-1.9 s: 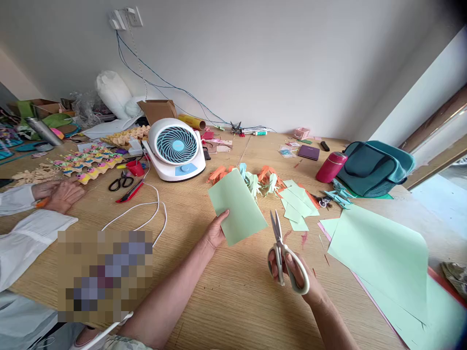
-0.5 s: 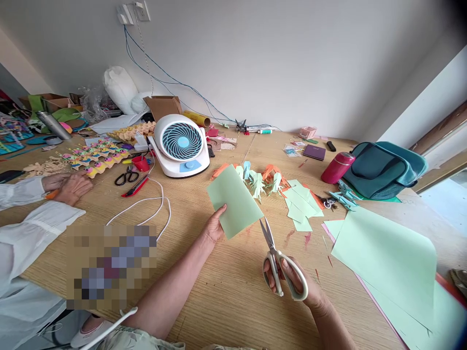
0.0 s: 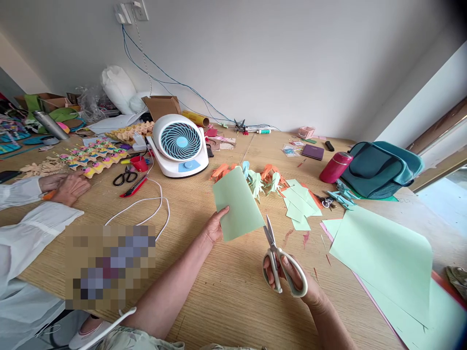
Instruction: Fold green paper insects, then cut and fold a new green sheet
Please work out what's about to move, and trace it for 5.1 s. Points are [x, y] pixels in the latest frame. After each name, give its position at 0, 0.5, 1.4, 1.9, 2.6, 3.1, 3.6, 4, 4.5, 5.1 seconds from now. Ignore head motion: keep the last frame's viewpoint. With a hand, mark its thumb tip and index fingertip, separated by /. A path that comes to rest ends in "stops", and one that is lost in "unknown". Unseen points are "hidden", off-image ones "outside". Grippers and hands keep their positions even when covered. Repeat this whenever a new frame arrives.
light green paper sheet: [237, 204] [236, 204] [234, 203] [236, 206] [238, 207] [239, 208] [240, 209] [241, 212] stops

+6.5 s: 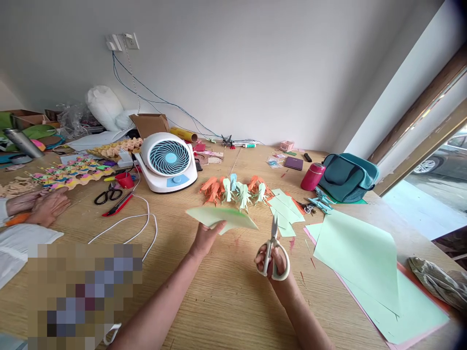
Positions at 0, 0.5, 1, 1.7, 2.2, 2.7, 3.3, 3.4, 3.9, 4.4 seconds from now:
white-handled scissors: [274, 243] [281, 244] [281, 243] [280, 244] [284, 241] [261, 261] stops
light green paper sheet: [222, 218] [245, 257] [249, 249] [250, 248] [239, 231] [218, 213] stops
left hand: [225, 221]/[224, 215] [241, 236]/[240, 220] [237, 234]/[246, 234] [243, 237]/[246, 239] [229, 224]/[231, 222] [207, 213]/[211, 210] stops
right hand: [273, 247]/[261, 252] [267, 252]/[270, 252] [266, 251]/[271, 247] [265, 252]/[272, 251] [272, 247]/[272, 247] [272, 265]/[252, 282] [267, 265]/[249, 283] stops

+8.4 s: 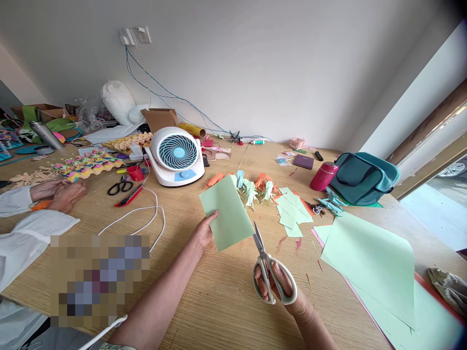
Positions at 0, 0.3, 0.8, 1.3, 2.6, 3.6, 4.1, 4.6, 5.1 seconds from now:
left hand: [218, 212]/[221, 209] [217, 211]/[220, 208] [217, 211]/[219, 208] [218, 212]/[220, 209] [220, 213]/[221, 209] [223, 214]/[223, 211] [225, 216]/[226, 213] stops

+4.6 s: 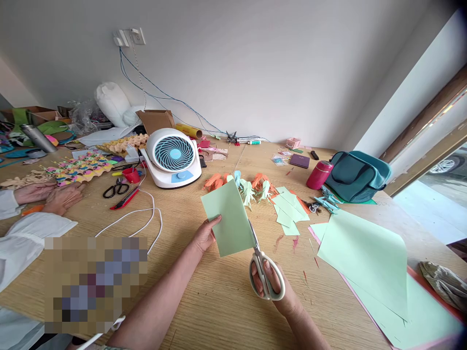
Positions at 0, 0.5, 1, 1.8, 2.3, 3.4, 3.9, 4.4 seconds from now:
right hand: [263, 261]/[251, 276] [264, 262]/[249, 274] [264, 261]/[250, 274] [264, 259]/[249, 268] [264, 257]/[250, 269] [265, 255]/[250, 267] [266, 253]/[250, 264] [268, 253]/[254, 266]

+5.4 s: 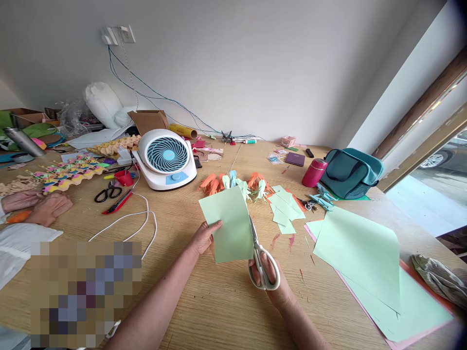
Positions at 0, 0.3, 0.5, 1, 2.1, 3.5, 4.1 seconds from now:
white-handled scissors: [258, 250] [258, 251] [258, 251] [265, 249] [282, 242] stops
light green paper sheet: [228, 225] [228, 225] [228, 225] [227, 224] [235, 229] [241, 238] [236, 233]
light green paper sheet: hidden hidden hidden hidden hidden [248, 244] [328, 249]
left hand: [222, 222]/[225, 217] [222, 222]/[225, 217] [223, 222]/[225, 218] [221, 221]/[224, 217] [230, 225]/[228, 219] [230, 225]/[227, 238] [222, 218]/[228, 223]
right hand: [263, 252]/[249, 266] [263, 253]/[249, 266] [263, 253]/[250, 267] [269, 251]/[255, 262] [261, 251]/[261, 256] [267, 244]/[268, 252] [357, 249]/[355, 246]

